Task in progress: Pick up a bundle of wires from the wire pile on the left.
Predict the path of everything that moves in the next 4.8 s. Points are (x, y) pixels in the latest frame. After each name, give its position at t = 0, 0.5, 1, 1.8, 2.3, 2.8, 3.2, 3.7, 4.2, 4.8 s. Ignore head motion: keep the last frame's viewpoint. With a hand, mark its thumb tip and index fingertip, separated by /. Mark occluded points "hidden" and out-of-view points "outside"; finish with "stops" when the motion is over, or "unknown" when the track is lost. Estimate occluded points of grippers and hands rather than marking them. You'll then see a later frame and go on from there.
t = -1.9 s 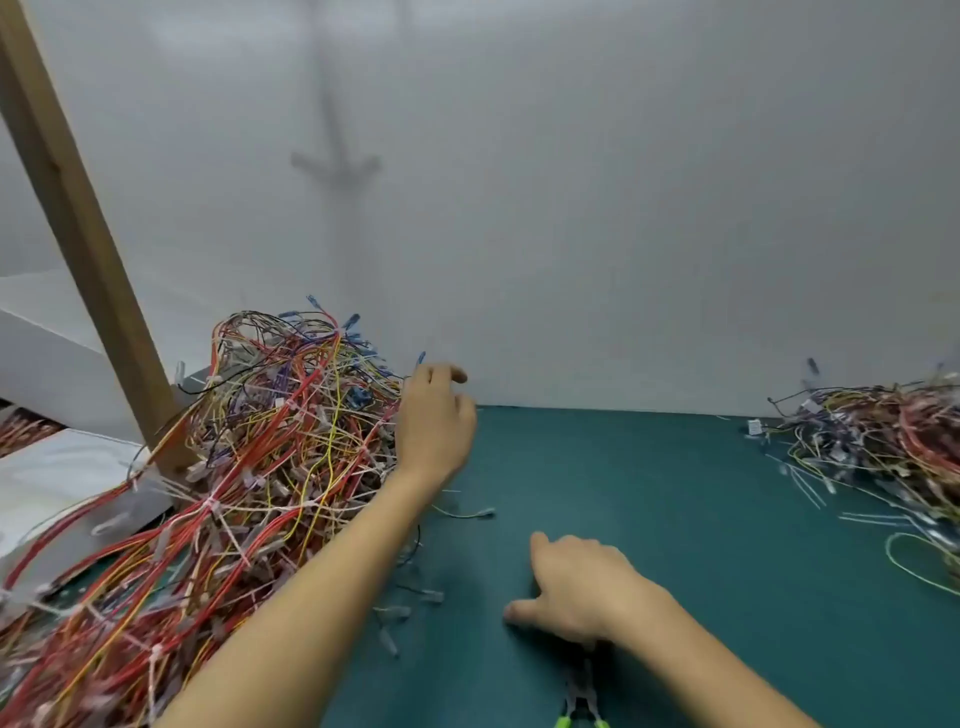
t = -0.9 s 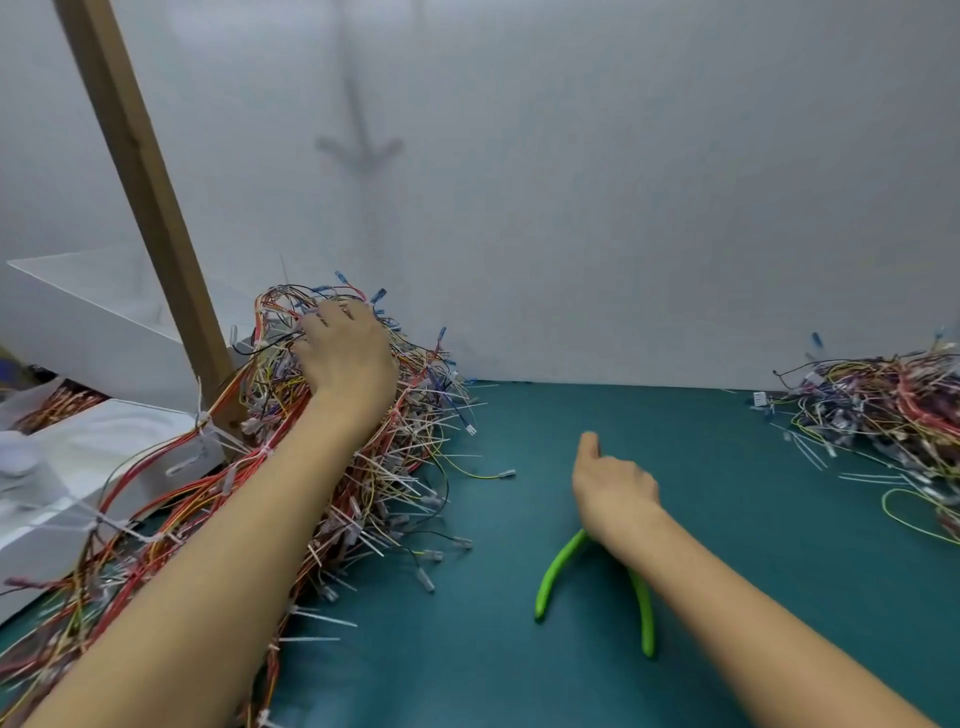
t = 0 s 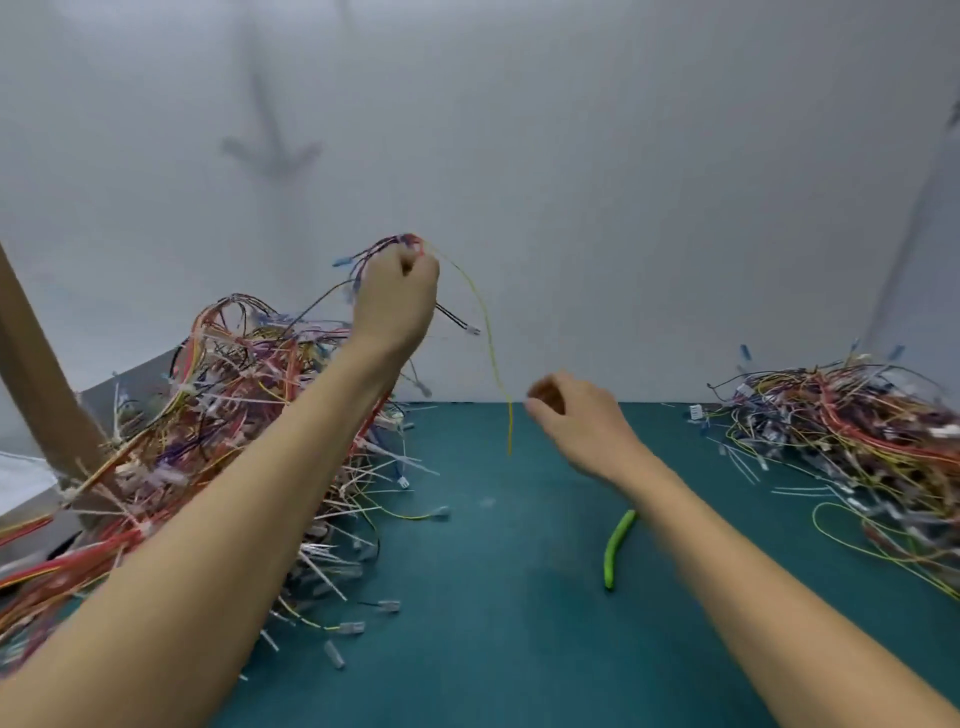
multicoloured zip-tied wire bundle: (402, 278) (602, 314) (640, 385) (613, 329) (573, 347) (575, 368) (604, 383) (559, 397) (549, 393) (567, 372)
left hand: (427, 270)/(424, 285) (503, 354)/(516, 344) (380, 400)/(369, 402) (562, 378)/(556, 404) (526, 357)/(528, 354) (465, 451)/(466, 456) (411, 460)/(416, 456) (565, 284)/(570, 308) (556, 324)/(555, 329) (539, 330)/(518, 319)
right hand: (532, 398)/(531, 397) (625, 268)/(599, 295) (705, 208)/(671, 257) (647, 200)/(627, 248) (597, 279)/(573, 325) (610, 283)/(583, 302) (643, 290)/(599, 297) (571, 322)/(545, 330) (547, 344)/(538, 352) (596, 312)/(582, 310)

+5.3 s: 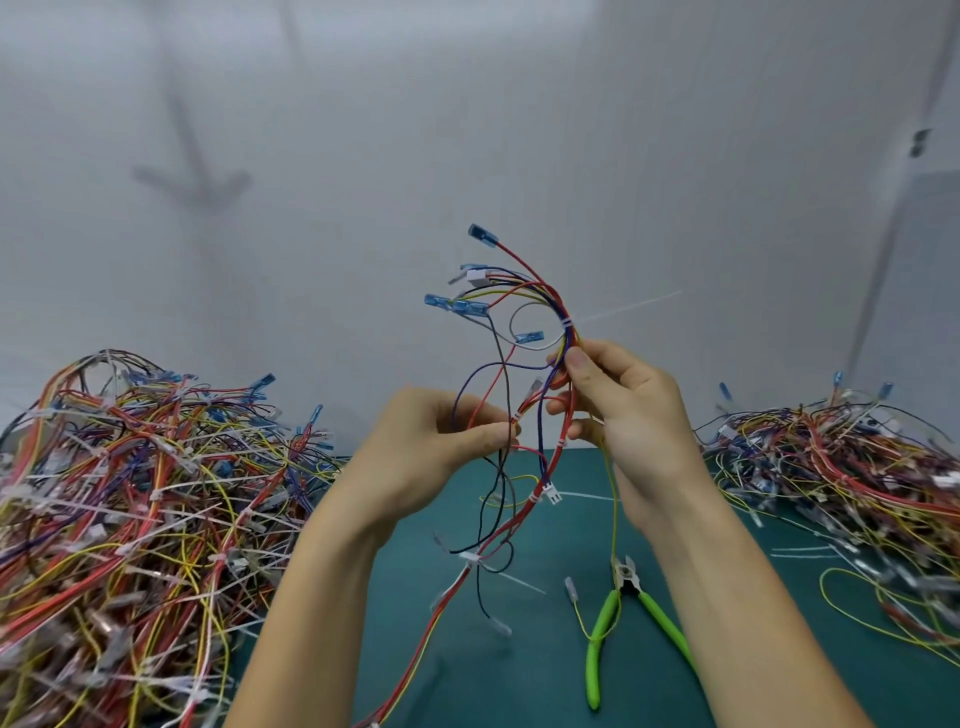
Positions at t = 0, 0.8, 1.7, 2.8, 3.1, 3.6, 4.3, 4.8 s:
multicoloured zip-tied wire bundle: (533, 428) (533, 417) (522, 428) (509, 428) (497, 442) (475, 438) (465, 435) (481, 424)
left hand: (511, 429)/(517, 430) (506, 405)/(511, 403) (473, 373)/(477, 375) (537, 419)/(529, 420) (501, 397)/(500, 391) (463, 378)/(469, 367) (441, 364)/(442, 349) (487, 376)/(494, 341)
right hand: (569, 349)/(548, 355) (571, 345)/(551, 347) (559, 376)/(542, 385) (542, 369)/(515, 348) (553, 383)/(536, 360) (561, 397)/(550, 382) (486, 434)/(471, 418) (488, 407)/(487, 384)

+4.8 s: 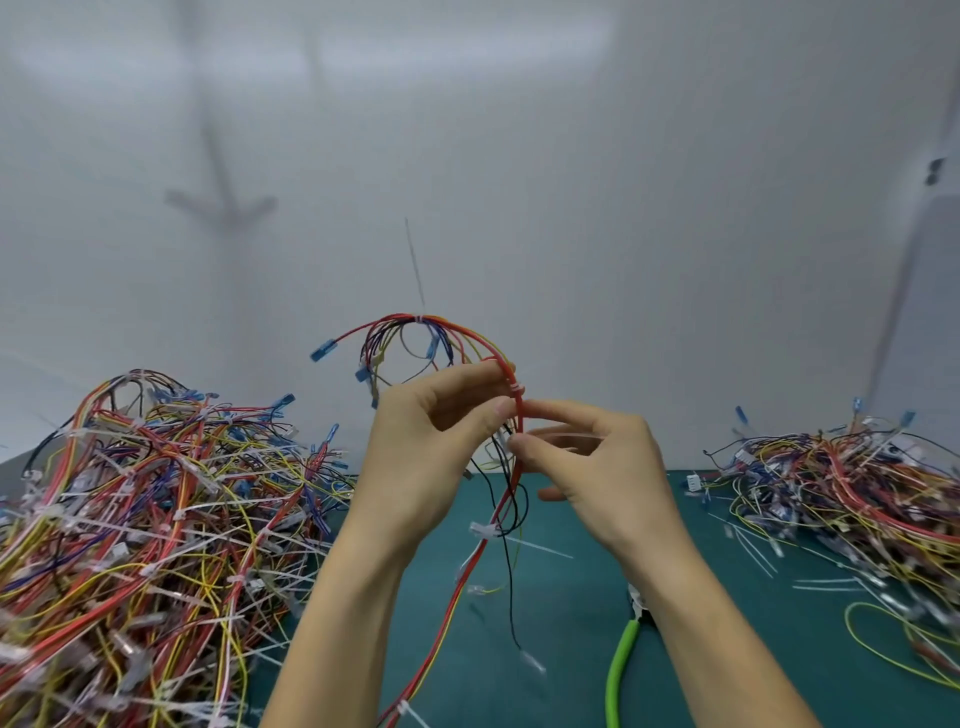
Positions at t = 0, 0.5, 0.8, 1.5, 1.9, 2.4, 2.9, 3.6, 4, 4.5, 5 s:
multicoloured zip-tied wire bundle: (502, 450) (528, 436) (534, 423) (563, 422) (591, 411) (605, 389) (568, 376) (575, 390) (585, 386) (524, 420) (497, 471)
left hand: (509, 403)/(516, 368) (459, 378)/(458, 354) (483, 401)/(498, 416) (536, 488)/(542, 494) (519, 542)/(519, 526) (492, 481)/(454, 536) (463, 420)/(466, 456) (490, 427)/(502, 422) (493, 474)/(505, 468) (452, 414)/(463, 358) (481, 410)/(480, 384)
right hand: (509, 433)/(509, 410) (550, 401)/(543, 390) (566, 392)/(556, 383) (603, 378)/(594, 367) (639, 368)/(633, 357) (657, 360)/(651, 346) (631, 365)/(622, 350) (649, 370)/(640, 359) (653, 366)/(642, 354) (568, 403)/(563, 383) (498, 509)/(488, 494)

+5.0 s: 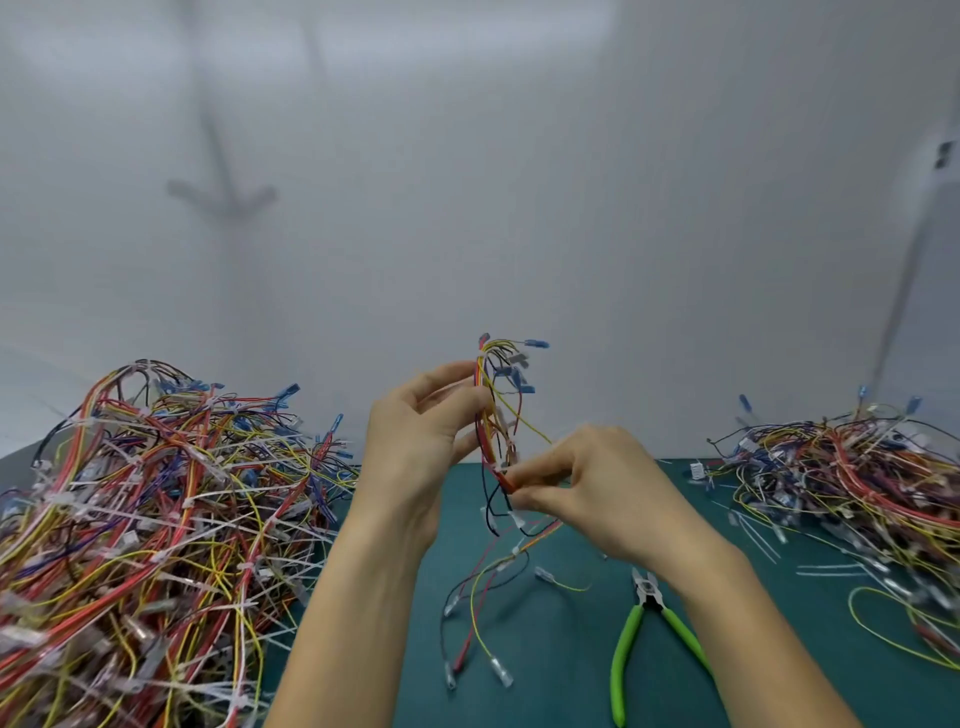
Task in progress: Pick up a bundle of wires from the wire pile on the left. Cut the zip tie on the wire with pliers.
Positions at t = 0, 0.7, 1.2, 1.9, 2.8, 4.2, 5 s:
green-handled cutting pliers: (653, 632) (653, 632) (653, 632) (629, 637) (644, 578) (490, 410) (514, 414)
multicoloured zip-tied wire bundle: (502, 458) (523, 471) (501, 493) (498, 513) (445, 512) (491, 478) (497, 483)
left hand: (486, 398)/(485, 372) (504, 400)/(534, 389) (461, 387)/(476, 400) (480, 397)/(476, 415) (434, 381)/(440, 395) (479, 374)/(477, 376) (489, 372)/(488, 380)
right hand: (503, 496)/(493, 482) (515, 416)/(512, 422) (593, 459)/(590, 474) (624, 573)/(630, 525) (606, 524)/(623, 542) (507, 411)/(516, 454) (518, 413)/(530, 455)

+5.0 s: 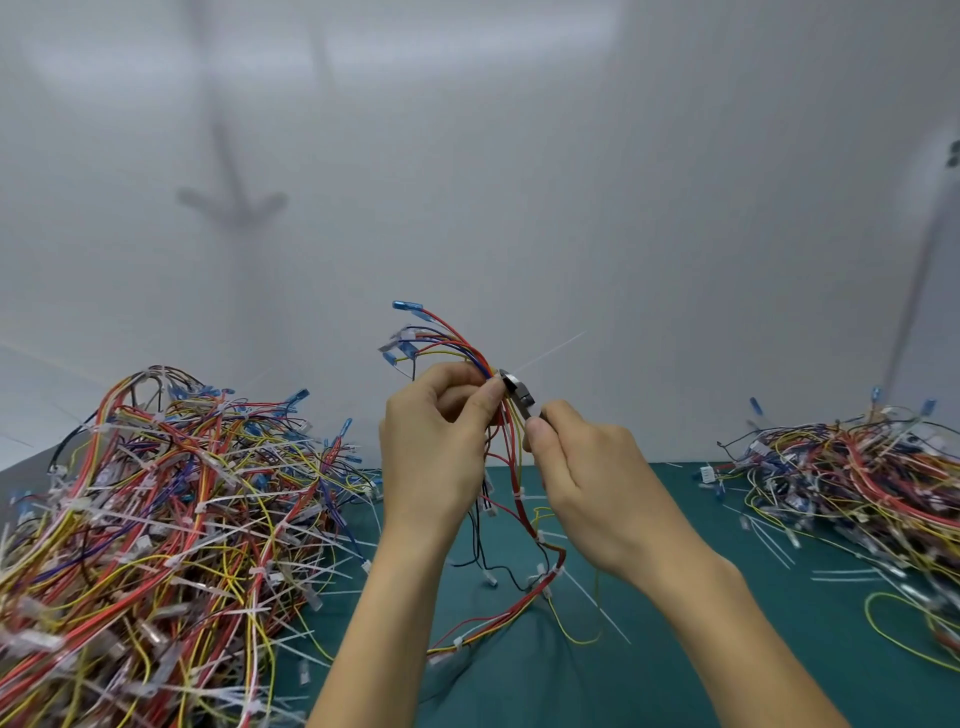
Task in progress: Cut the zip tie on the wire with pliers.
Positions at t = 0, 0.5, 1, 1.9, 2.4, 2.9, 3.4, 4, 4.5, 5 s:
green-handled cutting pliers: (531, 420) (534, 422) (578, 434) (592, 417) (633, 392) (562, 396) (616, 388) (659, 368) (643, 374) (644, 376)
multicoloured zip-tied wire bundle: (507, 488) (503, 486) (489, 501) (522, 507) (512, 505) (525, 495) (550, 460) (574, 431) (563, 438) (566, 442)
left hand: (498, 376)/(497, 384) (493, 380)/(498, 384) (493, 396)/(478, 389) (580, 454)/(531, 428) (508, 419)/(520, 413) (517, 412)/(511, 409) (471, 365)/(494, 360) (467, 439)/(520, 408) (542, 409)/(546, 386) (521, 394)/(507, 353)
right hand: (528, 417)/(540, 459) (527, 414)/(528, 462) (580, 376)/(543, 417) (555, 409)/(580, 418) (634, 374)/(606, 360) (513, 412)/(529, 418) (559, 391)/(568, 392) (607, 366)/(604, 360) (595, 373)/(588, 362) (597, 373)/(588, 360)

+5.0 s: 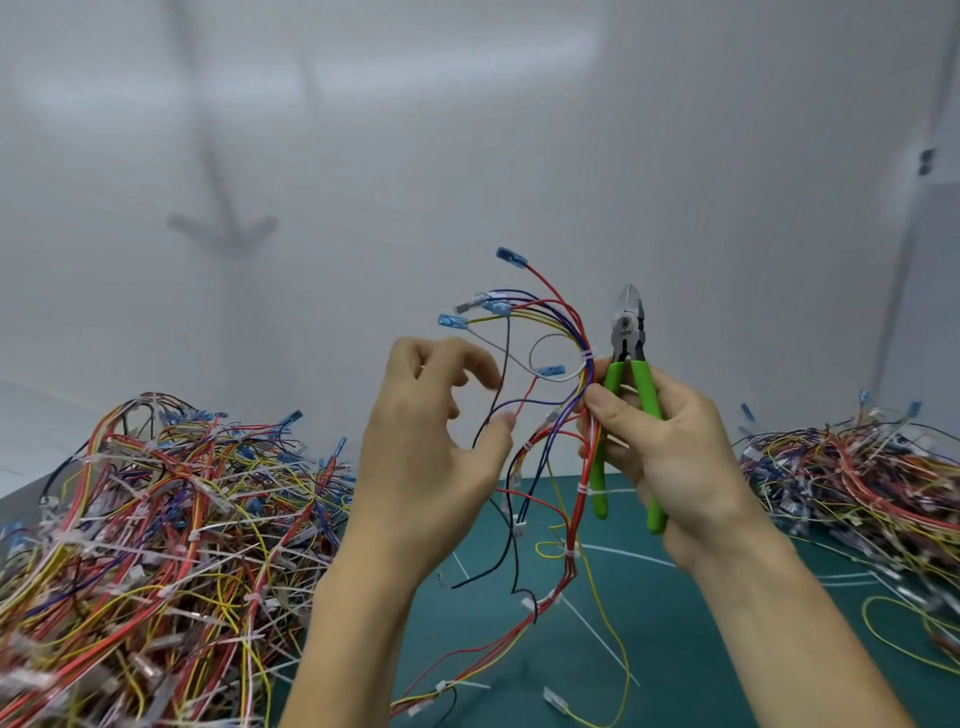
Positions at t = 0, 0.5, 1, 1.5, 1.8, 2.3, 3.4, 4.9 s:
green-handled cutting pliers: (629, 393) (638, 396) (597, 392) (535, 456) (556, 427) (565, 515) (572, 531) (571, 505)
multicoloured zip-tied wire bundle: (558, 458) (570, 466) (550, 518) (536, 538) (539, 530) (505, 515) (511, 516) (516, 520)
left hand: (512, 411)/(496, 372) (553, 438)/(553, 438) (507, 455)/(511, 473) (496, 455)/(501, 469) (504, 452)/(502, 464) (471, 450)/(479, 443) (481, 442)/(491, 427) (494, 439)/(496, 448)
right hand: (586, 388)/(577, 376) (593, 389)/(585, 377) (558, 383)/(563, 403) (509, 456)/(529, 482) (520, 413)/(551, 461) (515, 479)/(539, 530) (524, 467)/(537, 527) (525, 460)/(557, 511)

